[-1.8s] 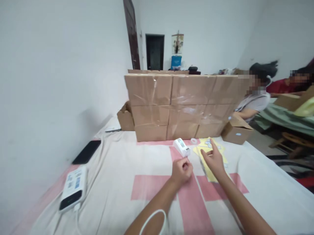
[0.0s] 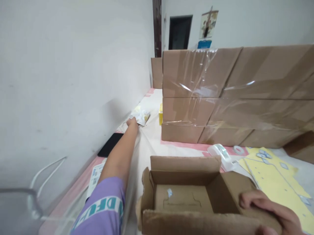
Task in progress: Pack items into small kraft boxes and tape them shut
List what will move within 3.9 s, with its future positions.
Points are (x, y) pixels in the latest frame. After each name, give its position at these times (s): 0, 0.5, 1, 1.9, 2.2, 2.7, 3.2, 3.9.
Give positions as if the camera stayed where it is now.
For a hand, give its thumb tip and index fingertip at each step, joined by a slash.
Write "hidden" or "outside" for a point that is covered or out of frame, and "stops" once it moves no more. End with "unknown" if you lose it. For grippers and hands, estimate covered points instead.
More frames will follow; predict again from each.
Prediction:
small kraft cardboard box: (191, 199) (194, 203) (202, 231) outside hidden outside outside outside
silver foil pouch: (140, 117) (155, 111) (189, 221) outside outside hidden hidden hidden
left hand: (139, 111)/(136, 112) (123, 105)/(124, 104) (178, 222)/(190, 217) (191, 186)/(174, 197) outside/(125, 220) outside/(179, 225) outside outside
right hand: (266, 222)/(257, 204) (260, 229)/(257, 214) outside/(274, 210) outside unknown

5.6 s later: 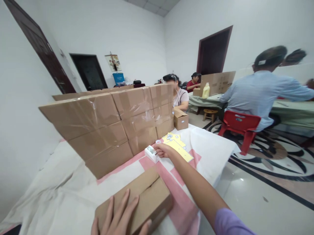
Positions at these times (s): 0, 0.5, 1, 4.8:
right hand: (153, 150)/(157, 148) (156, 152)/(161, 151) (156, 153)/(160, 152) (161, 156)/(162, 158)

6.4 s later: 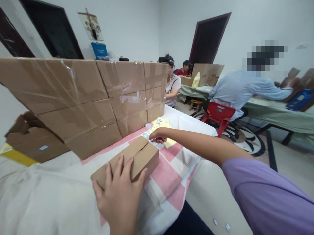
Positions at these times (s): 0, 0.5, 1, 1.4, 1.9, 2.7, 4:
right hand: (151, 142)/(154, 141) (151, 140)/(156, 141) (156, 138)/(157, 144) (160, 141)/(159, 147) (155, 143)/(155, 145) (158, 142)/(158, 144) (159, 137)/(160, 143)

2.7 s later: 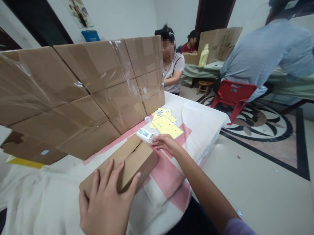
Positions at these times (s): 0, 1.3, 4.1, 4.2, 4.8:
right hand: (155, 139)/(156, 141) (157, 133)/(158, 139) (156, 139)/(150, 137) (157, 139)/(150, 137) (157, 136)/(158, 134)

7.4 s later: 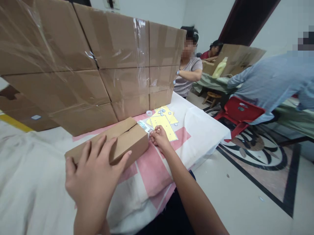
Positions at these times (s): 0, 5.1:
right hand: (151, 133)/(156, 130) (144, 141)/(149, 135)

